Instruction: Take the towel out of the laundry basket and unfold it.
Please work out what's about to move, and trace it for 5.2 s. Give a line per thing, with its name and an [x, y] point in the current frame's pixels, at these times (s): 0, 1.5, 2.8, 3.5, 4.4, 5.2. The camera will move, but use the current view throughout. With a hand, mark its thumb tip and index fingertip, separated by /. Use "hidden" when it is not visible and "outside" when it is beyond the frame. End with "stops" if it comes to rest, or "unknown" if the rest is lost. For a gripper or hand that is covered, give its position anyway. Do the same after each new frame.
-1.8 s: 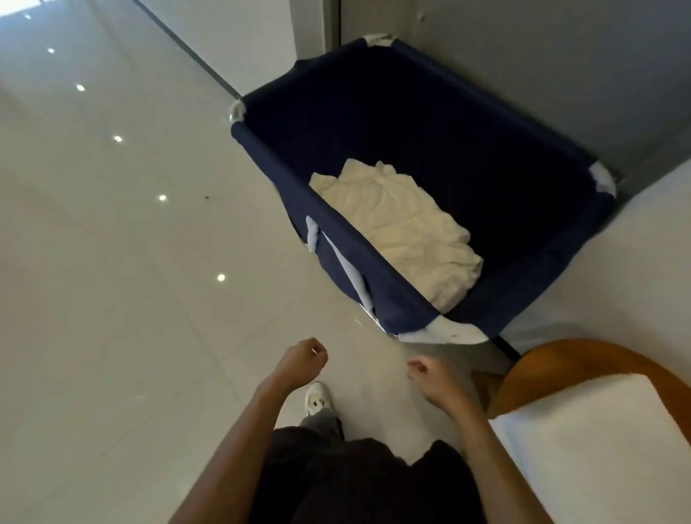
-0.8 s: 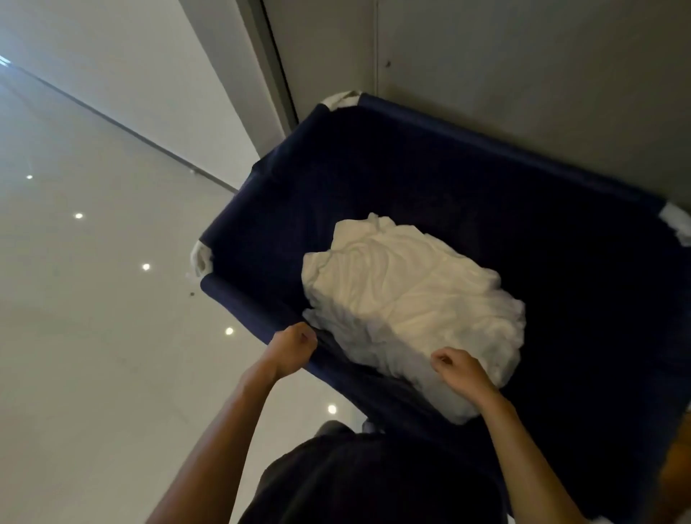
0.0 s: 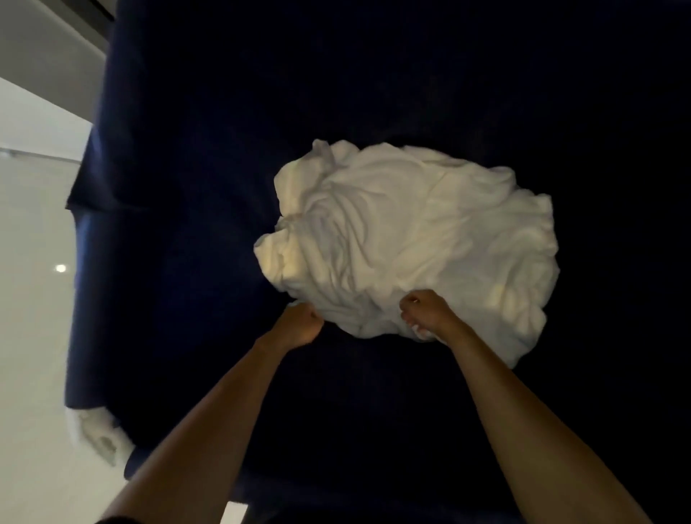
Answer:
white towel: [408, 254] [414, 307] [502, 386] [479, 389] [486, 384] [495, 395]
left hand: [317, 314]/[321, 320] [408, 311]/[410, 296] [572, 349]/[557, 391] [611, 444]/[569, 404] [662, 319]/[655, 306] [686, 326]/[684, 328]
right hand: [403, 304]/[401, 314] [460, 302]/[467, 295] [660, 396]/[682, 296] outside outside outside

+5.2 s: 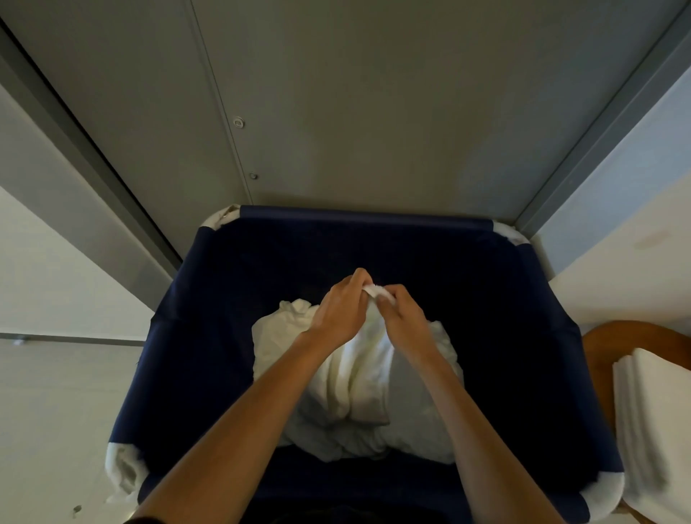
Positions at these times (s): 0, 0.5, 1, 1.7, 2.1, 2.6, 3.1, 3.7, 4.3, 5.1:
white towel: [360, 362] [357, 362] [362, 351] [353, 350] [349, 335] [348, 335] [369, 366] [371, 360] [366, 358] [366, 359]
left hand: [362, 286]/[367, 290] [370, 287]/[377, 271] [369, 276]/[380, 272] [377, 260]/[373, 265] [385, 234]/[379, 238] [305, 246]/[310, 234] [381, 297]/[388, 294] [352, 300]/[362, 289] [367, 298]/[377, 294] [374, 318]/[374, 315]
right hand: [378, 294]/[375, 293] [383, 288]/[373, 279] [401, 276]/[392, 269] [368, 307]/[378, 287] [353, 322]/[362, 322] [399, 311]/[402, 317] [389, 306]/[395, 312] [408, 325]/[413, 332] [390, 350]/[395, 348] [390, 312]/[388, 310]

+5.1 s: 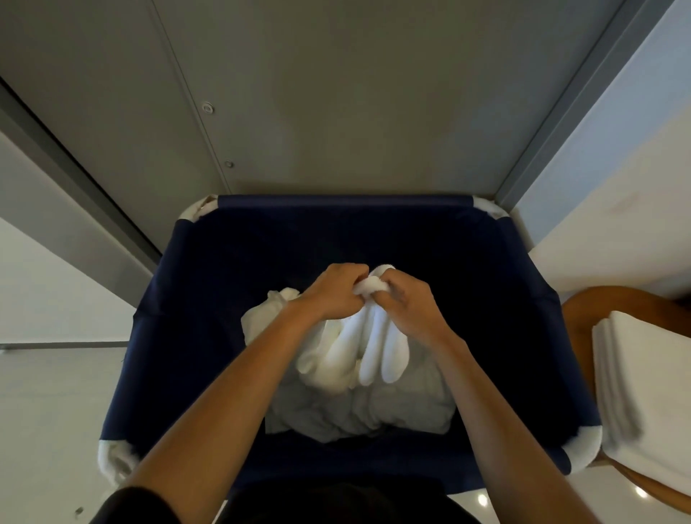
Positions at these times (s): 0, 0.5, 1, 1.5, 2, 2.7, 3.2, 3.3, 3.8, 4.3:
white towel: [351, 337] [356, 344] [353, 348] [348, 340] [351, 334] [361, 338] [373, 349] [378, 350] [422, 334] [427, 350]
left hand: [357, 297]/[357, 293] [348, 292]/[357, 289] [361, 313]/[370, 303] [351, 290]/[354, 291] [340, 285]/[341, 285] [346, 304]/[350, 304] [379, 305]/[380, 308] [389, 301]/[393, 303] [424, 271]/[443, 281] [444, 308]/[442, 311]
right hand: [372, 289]/[369, 288] [373, 312]/[374, 311] [365, 311]/[373, 306] [367, 322]/[362, 307] [391, 329]/[391, 324] [404, 306]/[426, 318] [412, 308]/[410, 312] [416, 322]/[418, 328] [489, 313]/[497, 331] [467, 314]/[482, 329]

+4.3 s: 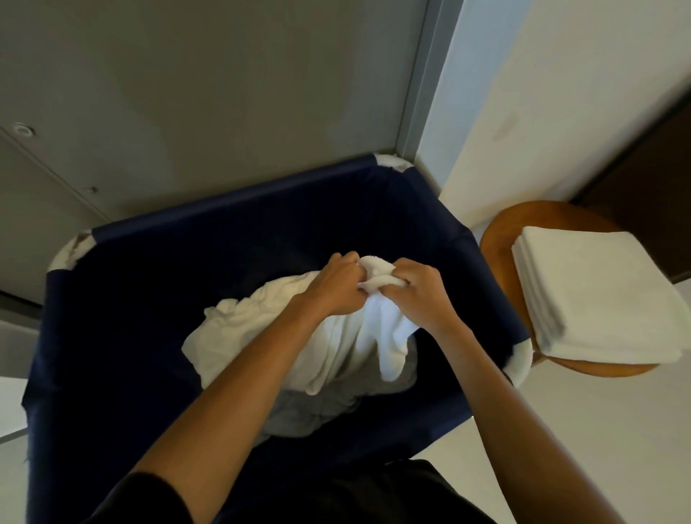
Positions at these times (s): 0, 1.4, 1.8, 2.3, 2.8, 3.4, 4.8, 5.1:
white towel: [354, 333] [333, 312] [309, 314] [282, 318] [289, 336] [284, 341] [286, 345] [290, 347]
left hand: [362, 284]/[362, 287] [287, 252]/[299, 261] [246, 257]/[263, 267] [212, 257]/[237, 259] [281, 275]/[276, 279] [298, 286]/[290, 294] [303, 286]/[314, 282] [310, 283]/[313, 283]
right hand: [382, 286]/[397, 297] [378, 254]/[396, 259] [347, 249]/[362, 250] [315, 271]/[336, 268] [291, 270]/[300, 267] [296, 287]/[306, 286] [313, 278]/[307, 281] [310, 290]/[314, 285]

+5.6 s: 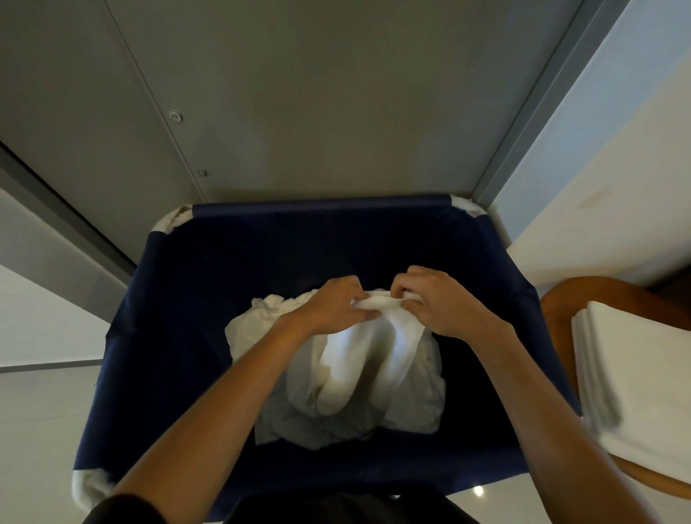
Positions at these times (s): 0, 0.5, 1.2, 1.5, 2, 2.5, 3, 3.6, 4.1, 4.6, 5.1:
white towel: [362, 351] [359, 346] [363, 352] [362, 351] [364, 347] [370, 331] [373, 340] [364, 347] [365, 349] [367, 346] [372, 348]
left hand: [379, 311]/[367, 311] [370, 310]/[372, 306] [368, 332]/[360, 327] [367, 317]/[370, 317] [365, 309]/[361, 314] [368, 306]/[345, 309] [375, 328]/[367, 321] [366, 288]/[370, 285] [377, 306]/[376, 299] [353, 292]/[358, 298] [370, 304]/[368, 296]
right hand: [398, 300]/[394, 302] [408, 272]/[395, 270] [418, 285]/[402, 286] [413, 287]/[397, 288] [422, 285]/[405, 286] [429, 263]/[410, 264] [430, 262]/[413, 262] [416, 275]/[402, 275] [411, 282]/[398, 281] [424, 273]/[412, 271] [423, 274]/[410, 270]

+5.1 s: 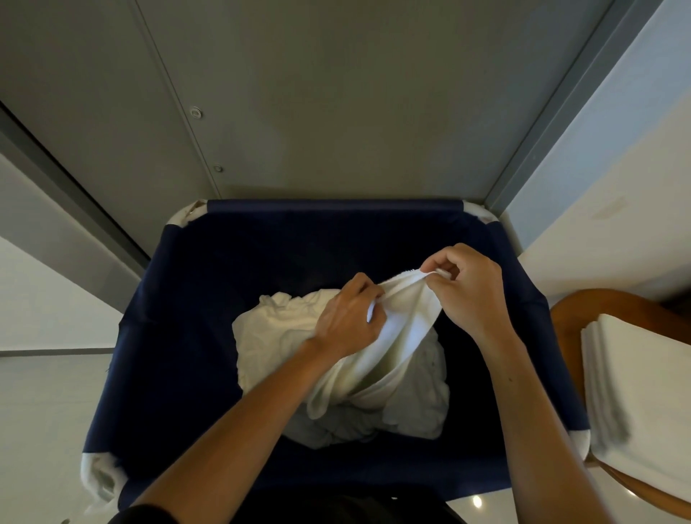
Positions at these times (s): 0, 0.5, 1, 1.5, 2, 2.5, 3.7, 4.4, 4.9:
white towel: [380, 348] [380, 335] [373, 321] [381, 310] [343, 333] [345, 331] [333, 352] [331, 361] [327, 361]
left hand: [379, 304]/[378, 297] [373, 303]/[371, 298] [341, 273]/[340, 271] [323, 313]/[328, 316] [342, 268]/[350, 276] [311, 306]/[315, 294] [314, 298]/[314, 312] [328, 306]/[335, 319] [329, 303]/[337, 307]
right hand: [435, 277]/[422, 272] [434, 258]/[421, 254] [469, 249]/[459, 240] [459, 223]/[456, 211] [377, 276]/[367, 269] [370, 272]/[361, 270] [349, 290]/[346, 288] [340, 293]/[341, 299] [340, 305]/[346, 304]

